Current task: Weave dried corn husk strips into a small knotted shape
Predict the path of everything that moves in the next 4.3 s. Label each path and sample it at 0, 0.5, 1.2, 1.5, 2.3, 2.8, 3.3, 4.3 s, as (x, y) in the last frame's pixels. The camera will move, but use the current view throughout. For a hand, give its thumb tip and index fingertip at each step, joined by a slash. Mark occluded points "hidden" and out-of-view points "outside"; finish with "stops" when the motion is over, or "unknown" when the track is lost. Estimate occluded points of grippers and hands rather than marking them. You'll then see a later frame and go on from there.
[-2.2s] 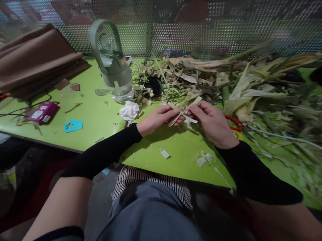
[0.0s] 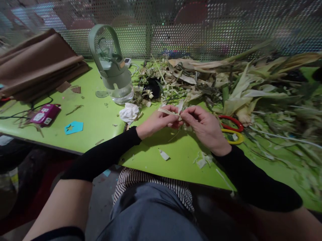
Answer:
left hand: (182, 116)/(178, 114) (178, 110)/(174, 108) (178, 113)/(174, 112) (182, 122)/(180, 119) (182, 114)/(180, 114) (182, 123)/(177, 124) (184, 122)/(182, 125) (182, 126)/(180, 127)

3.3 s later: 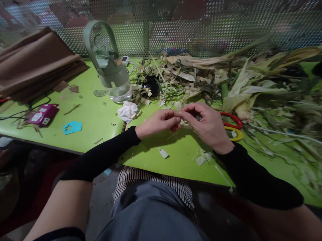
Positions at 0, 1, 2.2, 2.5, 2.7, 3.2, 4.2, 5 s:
woven corn husk strips: (180, 117) (180, 117) (182, 124) (181, 126) (181, 124) (182, 125) (179, 124) (179, 120)
left hand: (183, 119)/(181, 122) (181, 123)/(179, 125) (180, 127)/(183, 122) (181, 131)/(185, 125) (182, 124)/(185, 122) (180, 123)/(185, 124) (183, 130)/(181, 124) (179, 123)/(178, 126)
right hand: (177, 111)/(180, 115) (177, 114)/(175, 115) (184, 118)/(180, 122) (185, 123)/(184, 124) (184, 122)/(184, 122) (186, 123)/(184, 125) (182, 123)/(179, 127) (180, 121)/(180, 122)

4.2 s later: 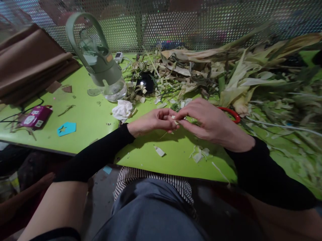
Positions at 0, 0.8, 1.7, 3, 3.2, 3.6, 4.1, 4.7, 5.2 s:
woven corn husk strips: (175, 120) (175, 117) (177, 116) (175, 116) stops
left hand: (179, 127)/(177, 121) (175, 119)/(174, 123) (179, 116)/(180, 117) (175, 116)/(177, 117) (176, 115)/(176, 117) (176, 115)/(175, 116) (174, 110)/(169, 112) (174, 112)/(170, 113) (175, 114)/(171, 113)
right hand: (178, 120)/(175, 124) (176, 117)/(176, 119) (180, 111)/(185, 112) (178, 115)/(179, 115) (174, 113)/(179, 113) (171, 113)/(177, 114) (173, 110)/(176, 111) (175, 110)/(175, 110) (177, 111)/(176, 113)

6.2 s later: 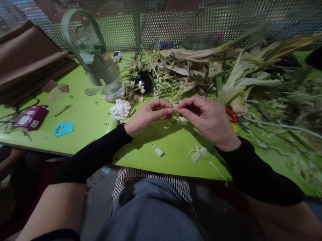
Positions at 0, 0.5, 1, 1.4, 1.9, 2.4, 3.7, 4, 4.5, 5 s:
woven corn husk strips: (176, 111) (174, 112) (176, 108) (177, 110) (174, 115) (173, 112) (174, 109) (174, 109) (174, 113) (176, 118)
left hand: (176, 110)/(171, 110) (173, 106)/(168, 110) (173, 107)/(169, 110) (172, 108)/(166, 111) (176, 114)/(172, 109) (174, 111)/(172, 110) (172, 109)/(170, 108) (174, 109)/(169, 108) (173, 114)/(170, 114) (176, 118)/(173, 118)
right hand: (176, 108)/(176, 110) (176, 108)/(173, 110) (170, 114)/(170, 103) (168, 115)/(167, 108) (169, 118)/(163, 112) (171, 108)/(170, 107) (172, 110)/(178, 106) (171, 111)/(179, 109) (170, 110)/(174, 112) (169, 108)/(175, 111)

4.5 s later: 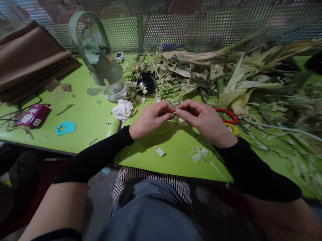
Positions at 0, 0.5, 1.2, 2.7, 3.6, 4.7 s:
left hand: (175, 115)/(172, 115) (179, 119)/(175, 119) (175, 112)/(172, 109) (183, 120)/(175, 120) (177, 106)/(169, 110) (170, 101)/(165, 104)
right hand: (173, 111)/(176, 113) (172, 109)/(178, 112) (176, 110)/(180, 107) (174, 111)/(182, 110) (172, 115)/(177, 121) (179, 100)/(189, 105)

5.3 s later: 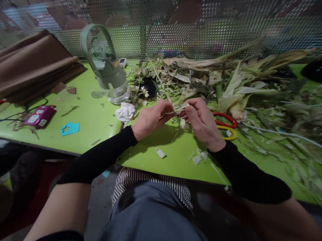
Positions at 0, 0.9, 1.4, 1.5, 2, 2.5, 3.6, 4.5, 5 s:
woven corn husk strips: (178, 111) (175, 110) (175, 112) (176, 112) (178, 112) (178, 115) (175, 117) (173, 114) (172, 116)
left hand: (173, 115)/(169, 111) (175, 112)/(171, 111) (173, 115)/(170, 114) (173, 115)/(171, 114) (173, 112)/(171, 112) (173, 115)/(168, 124) (183, 125)/(174, 124) (179, 115)/(172, 116) (176, 117)/(172, 117)
right hand: (184, 106)/(182, 109) (173, 111)/(178, 117) (169, 114)/(176, 115) (168, 117)/(171, 111) (171, 115)/(173, 101) (171, 115)/(174, 115) (176, 116)/(177, 114) (171, 116)/(181, 127) (171, 122)/(187, 128)

